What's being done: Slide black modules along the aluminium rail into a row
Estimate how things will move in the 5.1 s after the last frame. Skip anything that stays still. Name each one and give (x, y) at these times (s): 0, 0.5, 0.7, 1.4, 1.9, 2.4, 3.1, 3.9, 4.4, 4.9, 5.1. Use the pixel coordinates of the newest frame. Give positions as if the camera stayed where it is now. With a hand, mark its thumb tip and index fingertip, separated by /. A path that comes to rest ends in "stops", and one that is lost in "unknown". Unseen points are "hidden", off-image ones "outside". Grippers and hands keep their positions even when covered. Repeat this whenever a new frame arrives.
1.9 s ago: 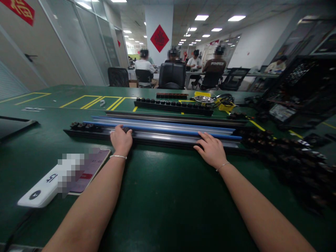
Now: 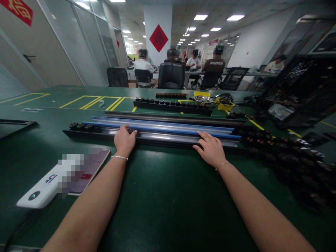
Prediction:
small black socket module: (130, 131) (131, 131) (131, 131) (133, 131) (135, 131) (136, 132) (139, 133) (141, 134) (147, 135) (149, 134) (151, 134)
left hand: (135, 131)/(128, 126) (136, 131)/(129, 127) (136, 131)/(129, 127) (138, 131)/(131, 127) (139, 131)/(132, 127) (140, 132)/(134, 127) (143, 134)/(137, 133) (143, 139)/(137, 132) (149, 143)/(142, 132) (152, 143)/(145, 133) (152, 143)/(147, 133)
right hand: (194, 146)/(198, 146) (194, 146)/(197, 147) (194, 146)/(198, 147) (194, 145)/(198, 146) (194, 146)/(198, 146) (194, 146)/(198, 146) (194, 146)/(198, 146) (194, 146)/(198, 147) (194, 147)/(195, 143) (181, 148)/(183, 143) (181, 148)/(180, 143)

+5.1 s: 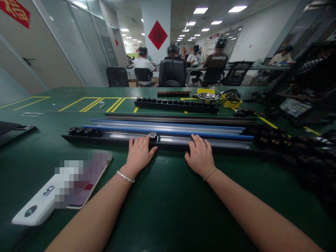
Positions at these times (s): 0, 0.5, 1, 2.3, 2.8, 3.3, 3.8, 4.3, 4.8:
small black socket module: (154, 137) (154, 138) (156, 137) (160, 137) (160, 138) (161, 137) (163, 138) stops
left hand: (155, 147)/(149, 136) (156, 148)/(151, 136) (155, 149)/(152, 136) (155, 149)/(155, 136) (156, 150)/(156, 137) stops
right hand: (187, 151)/(186, 145) (188, 152)/(186, 143) (189, 152)/(186, 142) (189, 152)/(186, 143) (184, 154)/(178, 140) (174, 151)/(166, 141) (175, 149)/(167, 141) stops

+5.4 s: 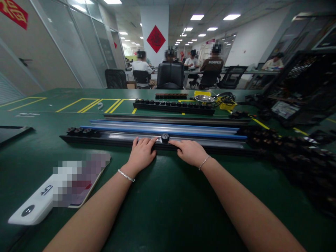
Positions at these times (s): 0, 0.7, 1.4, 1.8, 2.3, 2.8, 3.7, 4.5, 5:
small black socket module: (165, 139) (167, 138) (169, 139) (170, 139) (170, 138) (171, 138) (174, 139) (176, 139) (181, 139)
left hand: (155, 149)/(157, 138) (154, 149)/(157, 138) (154, 152)/(162, 141) (154, 153)/(164, 143) (159, 154)/(166, 145) (157, 153)/(163, 149) (157, 155)/(166, 144) (160, 158)/(167, 143) (160, 156)/(167, 143)
right hand: (178, 149)/(169, 141) (180, 149)/(171, 141) (181, 149)/(173, 142) (181, 148)/(173, 142) (181, 148)/(173, 142) (182, 148)/(174, 142) (183, 147)/(177, 144) (183, 147)/(180, 146) (178, 142)/(183, 136)

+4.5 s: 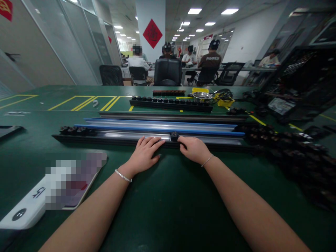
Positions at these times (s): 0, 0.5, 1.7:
small black socket module: (174, 137) (179, 137) (181, 136)
right hand: (182, 145)/(178, 144) (177, 139)/(181, 134) (178, 137)/(180, 133)

